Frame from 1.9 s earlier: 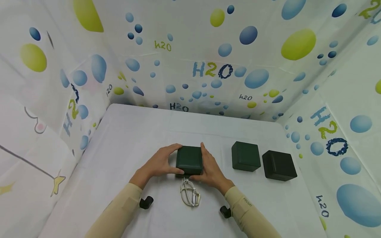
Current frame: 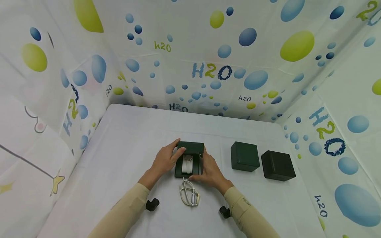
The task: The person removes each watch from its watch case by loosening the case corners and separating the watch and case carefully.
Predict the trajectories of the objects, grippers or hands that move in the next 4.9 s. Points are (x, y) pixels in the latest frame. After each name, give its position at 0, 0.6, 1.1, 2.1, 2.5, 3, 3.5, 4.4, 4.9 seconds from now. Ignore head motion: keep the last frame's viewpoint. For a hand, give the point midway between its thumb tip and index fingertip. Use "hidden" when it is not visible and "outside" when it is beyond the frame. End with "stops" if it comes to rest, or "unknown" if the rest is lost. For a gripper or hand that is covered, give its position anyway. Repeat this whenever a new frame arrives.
left hand: (178, 143) (178, 138) (177, 138) (185, 162) (185, 163) (185, 162) (186, 162) (189, 161) (187, 165)

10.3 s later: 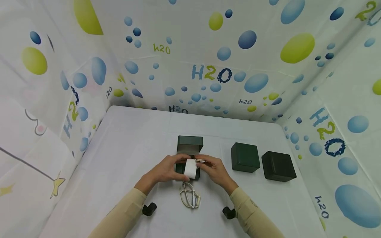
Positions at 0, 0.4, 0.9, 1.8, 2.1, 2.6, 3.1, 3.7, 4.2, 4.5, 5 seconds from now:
white-strap wristwatch: (200, 161) (198, 153) (199, 159) (194, 176) (195, 175) (189, 180) (184, 181) (187, 179) (185, 182) (186, 186) (186, 186)
white watch cushion: (190, 169) (184, 157) stops
left hand: (186, 168) (180, 158) (180, 158) (179, 157) (178, 158) (178, 157) (178, 158) (178, 158) (177, 156) (177, 156) (170, 140)
right hand: (192, 161) (191, 152) (189, 157) (185, 175) (186, 176) (182, 182) (177, 182) (178, 178) (177, 177) (180, 170) (182, 162)

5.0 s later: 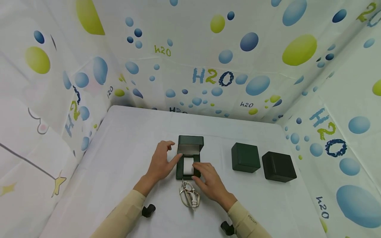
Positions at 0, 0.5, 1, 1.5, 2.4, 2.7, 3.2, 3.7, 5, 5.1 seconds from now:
left hand: (174, 149) (177, 135) (177, 137) (177, 141) (178, 144) (178, 146) (178, 150) (177, 152) (177, 163) (177, 165)
right hand: (188, 171) (201, 147) (197, 139) (195, 142) (195, 146) (195, 148) (195, 153) (195, 156) (193, 166) (193, 167)

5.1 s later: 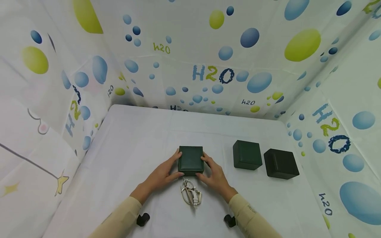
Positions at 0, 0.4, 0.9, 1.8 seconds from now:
dark green hinged watch case: (191, 161) (191, 160) (196, 158) (208, 155)
left hand: (177, 163) (178, 163) (184, 161) (189, 161)

